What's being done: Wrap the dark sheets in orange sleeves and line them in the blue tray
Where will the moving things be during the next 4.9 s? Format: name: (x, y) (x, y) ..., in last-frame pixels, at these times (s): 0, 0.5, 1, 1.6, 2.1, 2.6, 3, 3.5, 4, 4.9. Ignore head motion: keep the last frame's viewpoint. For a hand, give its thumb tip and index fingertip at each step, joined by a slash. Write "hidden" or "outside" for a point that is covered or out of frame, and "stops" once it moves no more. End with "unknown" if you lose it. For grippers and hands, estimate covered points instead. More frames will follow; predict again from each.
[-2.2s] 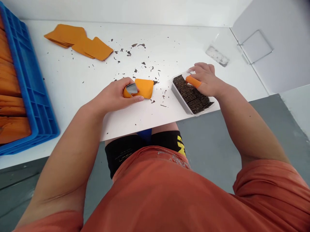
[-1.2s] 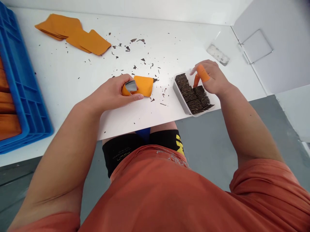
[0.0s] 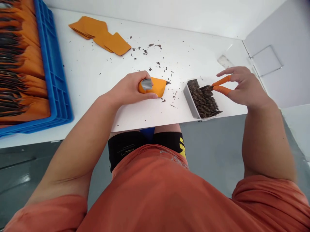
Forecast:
orange foil-lined sleeve: (145, 86) (146, 85) (146, 87) (146, 88) (146, 76) (142, 72) (138, 71) (138, 72) (140, 72) (145, 77)
dark pressed sheet: (206, 88) (209, 82) (210, 83) (215, 85) (220, 59) (156, 67) (152, 70) (151, 75) (154, 73) (153, 75)
left hand: (157, 97)/(149, 88) (158, 97)/(151, 87) (157, 98)/(150, 89) (157, 100)/(149, 90) (159, 94)/(152, 71) (158, 88)/(145, 63) (157, 82)/(138, 61) (149, 77)/(137, 64) (154, 79)/(139, 63) (154, 81)/(147, 65)
right hand: (216, 88)/(215, 88) (219, 82)/(218, 82) (220, 82)/(219, 82) (224, 80)/(221, 80) (227, 64)/(218, 69) (167, 77)/(162, 74) (163, 74)/(160, 80) (161, 78)/(162, 84) (165, 76)/(165, 82) (158, 79)/(161, 85)

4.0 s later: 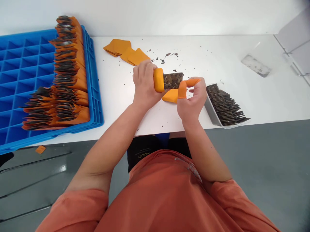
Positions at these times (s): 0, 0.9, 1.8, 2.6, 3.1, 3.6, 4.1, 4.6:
orange foil-lined sleeve: (158, 80) (163, 84) (158, 81) (159, 83) (158, 83) (165, 89) outside (36, 91)
dark pressed sheet: (173, 81) (171, 83) (162, 81) hidden hidden hidden hidden hidden
left hand: (171, 85)/(158, 71) (171, 87)/(164, 72) (171, 85)/(160, 74) (172, 88)/(163, 76) unknown
right hand: (184, 83)/(183, 88) (177, 86)/(179, 91) (167, 91)/(163, 88) (162, 93)/(161, 92) (161, 95)/(168, 89) (168, 92)/(170, 93) (172, 92)/(167, 101) (165, 95)/(161, 98)

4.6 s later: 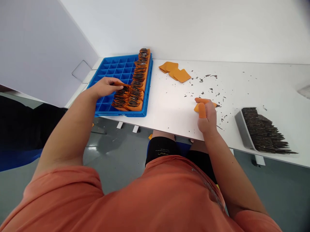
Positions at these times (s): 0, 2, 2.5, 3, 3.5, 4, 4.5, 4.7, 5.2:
orange foil-lined sleeve: (199, 108) (199, 108) (199, 108) (202, 102) (207, 95) (207, 102) (204, 95) (205, 99) (201, 97)
left hand: (129, 88)/(126, 88) (200, 112)/(202, 99) (203, 98)/(200, 92) unknown
right hand: (201, 103)/(195, 106) (209, 102)/(205, 96) (214, 101)/(209, 94) (220, 100)/(216, 91) (215, 99)/(219, 90) (210, 99)/(209, 102) (208, 98)/(205, 97) (208, 97)/(206, 103) (206, 98)/(206, 98)

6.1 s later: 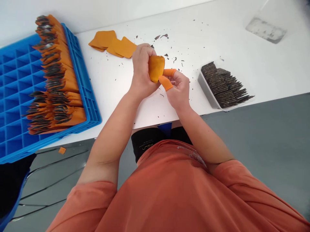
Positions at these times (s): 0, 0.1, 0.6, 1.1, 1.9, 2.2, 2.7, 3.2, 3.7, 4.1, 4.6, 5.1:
orange foil-lined sleeve: (156, 68) (157, 69) (162, 64) (159, 57) (161, 74) (159, 72) (165, 79) (160, 77) (155, 69) (154, 66) (158, 70) (159, 69)
dark pressed sheet: (223, 72) (223, 72) (223, 72) (223, 72) (223, 72) (223, 72) (223, 72) (223, 72) (223, 72) (220, 70) (257, 17) (170, 65)
left hand: (168, 76)/(163, 61) (168, 75)/(162, 60) (167, 81)/(157, 49) (150, 58)/(157, 57) (171, 83)/(165, 73) (171, 79)/(163, 71) (168, 82)/(167, 78) (172, 78)/(160, 75) (168, 75)/(151, 69) (165, 72)/(150, 68) (167, 77)/(154, 72) unknown
right hand: (158, 75)/(158, 77) (159, 74)/(159, 76) (169, 69)/(166, 74) (168, 68)/(164, 67) (155, 73)/(163, 84) (159, 73)/(163, 82) (159, 74)/(168, 83) (158, 71)/(166, 80) (220, 71)/(215, 59) (226, 76)/(221, 75) (278, 17)/(267, 15) (181, 71)/(176, 73)

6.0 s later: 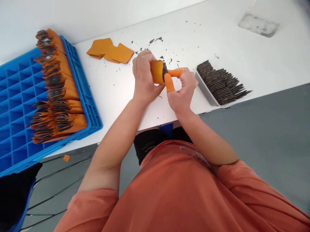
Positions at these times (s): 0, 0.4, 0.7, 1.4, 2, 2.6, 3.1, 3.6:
orange foil-lined sleeve: (157, 72) (154, 70) (153, 71) (154, 72) (151, 71) (154, 70) (89, 86) (28, 102)
dark pressed sheet: (165, 71) (160, 72) (159, 73) (160, 71) (153, 72) hidden hidden hidden
left hand: (173, 77)/(156, 64) (170, 74)/(154, 62) (168, 71)/(153, 63) (168, 69)/(153, 69) (168, 76)/(150, 64) (162, 78)/(160, 59) unknown
right hand: (167, 75)/(166, 77) (165, 78)/(161, 71) (161, 84)/(157, 76) (156, 86)/(155, 79) (154, 86)/(159, 73) (162, 80)/(158, 74) (154, 88)/(151, 82) (150, 96)/(148, 97)

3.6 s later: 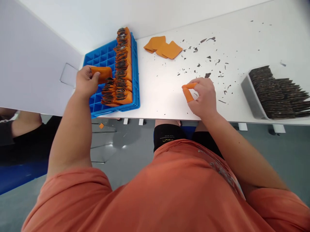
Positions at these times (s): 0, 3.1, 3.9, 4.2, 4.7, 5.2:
small stack of flat orange sleeves: (173, 50) (173, 50) (169, 45) (175, 53) (173, 58) (179, 71)
left hand: (102, 75)/(101, 71) (121, 51)/(114, 48) (173, 46)/(168, 50) (175, 53)/(173, 50) (173, 51)/(175, 51) (177, 55)/(176, 56)
right hand: (186, 89)/(184, 89) (184, 91)/(181, 90) (186, 90)/(184, 84) (187, 89)/(186, 82) (191, 88)/(189, 79) (190, 88)/(191, 77)

